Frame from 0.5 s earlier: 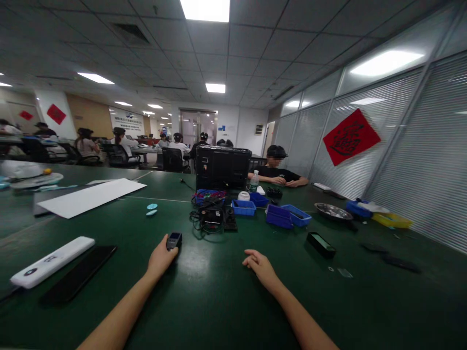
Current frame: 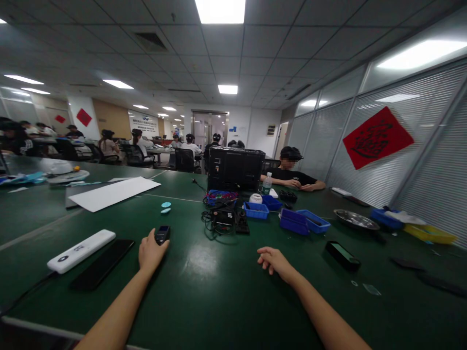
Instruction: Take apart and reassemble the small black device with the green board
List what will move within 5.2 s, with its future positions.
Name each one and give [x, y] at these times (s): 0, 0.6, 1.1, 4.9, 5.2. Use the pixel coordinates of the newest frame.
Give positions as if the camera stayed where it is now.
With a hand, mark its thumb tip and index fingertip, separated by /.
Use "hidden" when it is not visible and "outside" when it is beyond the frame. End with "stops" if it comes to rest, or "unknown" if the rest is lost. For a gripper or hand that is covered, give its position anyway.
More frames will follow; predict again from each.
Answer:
green circuit board: hidden hidden [169, 234] [158, 234] [158, 234]

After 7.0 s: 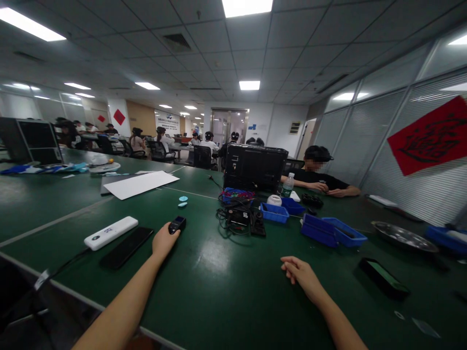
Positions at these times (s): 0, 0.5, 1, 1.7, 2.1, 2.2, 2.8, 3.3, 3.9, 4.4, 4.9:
small black device casing: [177, 227] [209, 237] [240, 244] [261, 249] [267, 252] [270, 254] [278, 254] [305, 255] [286, 252] [276, 261] [273, 261]
left hand: [179, 230]/[172, 224] [209, 245]/[203, 229] [242, 254]/[234, 236] [265, 261]/[255, 241] [267, 267]/[263, 247] [264, 269]/[265, 250] [259, 272]/[266, 254] [255, 266]/[261, 252] [262, 266]/[266, 251] [272, 273]/[272, 273] [274, 276]/[275, 266]
right hand: [286, 262]/[281, 260] [285, 263]/[280, 260] [284, 263]/[279, 261] [284, 264]/[279, 261] [282, 260]/[279, 255] [276, 262]/[277, 250] [282, 265]/[284, 247] [302, 259]/[313, 261] [297, 254]/[294, 252] [297, 257]/[294, 266] [308, 259]/[310, 265]

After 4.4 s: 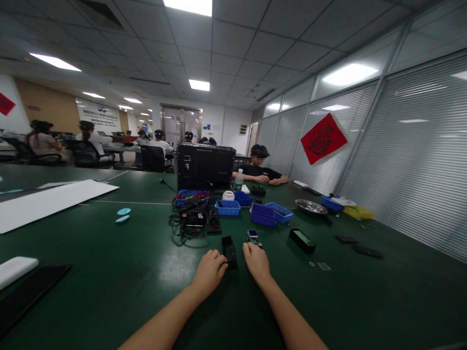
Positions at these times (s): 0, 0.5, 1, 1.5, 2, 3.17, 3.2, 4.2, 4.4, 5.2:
small black device casing: [229, 253] [226, 254] [227, 254] [229, 254] [228, 254] [232, 264] [232, 264] [232, 264] [231, 264] [236, 252]
green circuit board: [254, 240] [255, 241] [251, 241] [247, 243] [243, 248] [242, 243] [243, 240] [231, 254] [231, 253] [236, 247]
left hand: [226, 265]/[227, 265] [228, 267]/[228, 258] [228, 269]/[230, 262] [229, 272]/[234, 261] [228, 271]/[234, 262] [224, 274]/[223, 254] [224, 273]/[223, 254] [223, 270]/[220, 253] [223, 270]/[220, 252] [217, 262]/[218, 246]
right hand: [246, 244]/[245, 252] [255, 242]/[258, 246] [257, 246]/[253, 242] [254, 243]/[257, 243] [244, 255]/[247, 245] [246, 250]/[246, 241] [246, 248]/[246, 240] [239, 260]/[234, 248] [239, 260]/[234, 248] [241, 256]/[242, 248]

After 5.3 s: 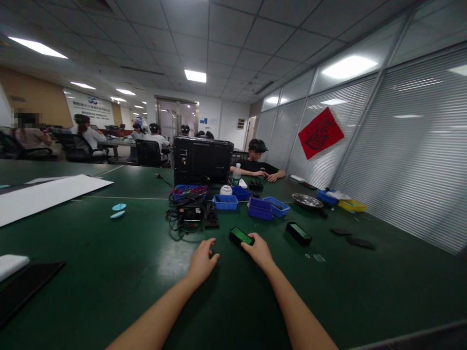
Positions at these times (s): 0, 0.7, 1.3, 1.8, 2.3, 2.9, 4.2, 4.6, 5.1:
small black device casing: [241, 240] [241, 239] [242, 238] [228, 240] [227, 243] [218, 246] [124, 238] [122, 238] [131, 239]
left hand: [216, 255]/[216, 240] [216, 256]/[217, 242] [216, 256]/[217, 242] [216, 256]/[217, 242] [213, 253]/[215, 241] [219, 250]/[212, 235] [130, 242]/[111, 231] [128, 241]/[108, 234] [135, 245]/[124, 237]
right hand: [244, 244]/[247, 238] [244, 244]/[248, 237] [245, 247]/[247, 235] [232, 250]/[227, 238] [220, 264]/[221, 246] [230, 243]/[223, 241] [241, 235]/[236, 241] stops

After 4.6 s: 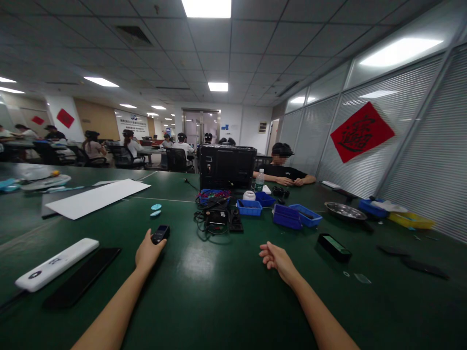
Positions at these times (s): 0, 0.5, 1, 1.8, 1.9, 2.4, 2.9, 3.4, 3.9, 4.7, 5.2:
small black device casing: [161, 234] [168, 236] [187, 242] [210, 248] [217, 249] [254, 254] [271, 247] [292, 236] [288, 246] [298, 249] [298, 249]
left hand: [165, 237]/[150, 230] [170, 241]/[162, 234] [189, 247]/[181, 237] [211, 256]/[204, 239] [219, 258]/[213, 239] [258, 270]/[247, 245] [263, 286]/[262, 269] unknown
right hand: [266, 242]/[262, 247] [264, 244]/[261, 249] [263, 244]/[260, 250] [260, 247]/[258, 252] [260, 247]/[258, 252] [256, 249]/[258, 242] [271, 253]/[275, 241] [290, 239]/[297, 235] [290, 245]/[299, 239] [281, 246]/[283, 249] [279, 247]/[281, 249]

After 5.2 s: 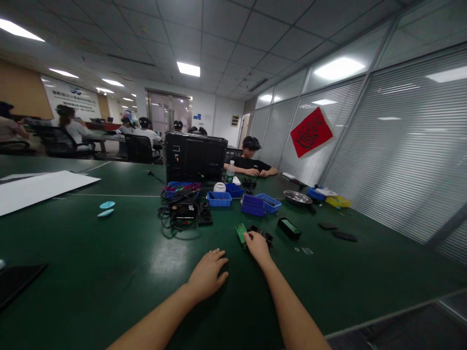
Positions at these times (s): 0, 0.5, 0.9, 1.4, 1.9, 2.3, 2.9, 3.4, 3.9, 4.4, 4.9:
small black device casing: [262, 235] [260, 234] [253, 222] [215, 243] [217, 248] [228, 256] [225, 255] [224, 256] [224, 256] [217, 256] [212, 250]
green circuit board: [242, 233] [245, 236] [245, 236] [246, 234] [241, 234] [238, 236] [232, 231] [227, 243] [226, 249] [217, 253] [210, 250]
right hand: [245, 234]/[246, 236] [262, 239]/[265, 227] [260, 223]/[257, 222] [234, 238]/[231, 242] [240, 238]/[245, 230] [239, 242]/[243, 236] [238, 237]/[235, 229] [234, 248]/[230, 239] [231, 256]/[227, 244] [225, 255]/[219, 249] [224, 259]/[216, 251]

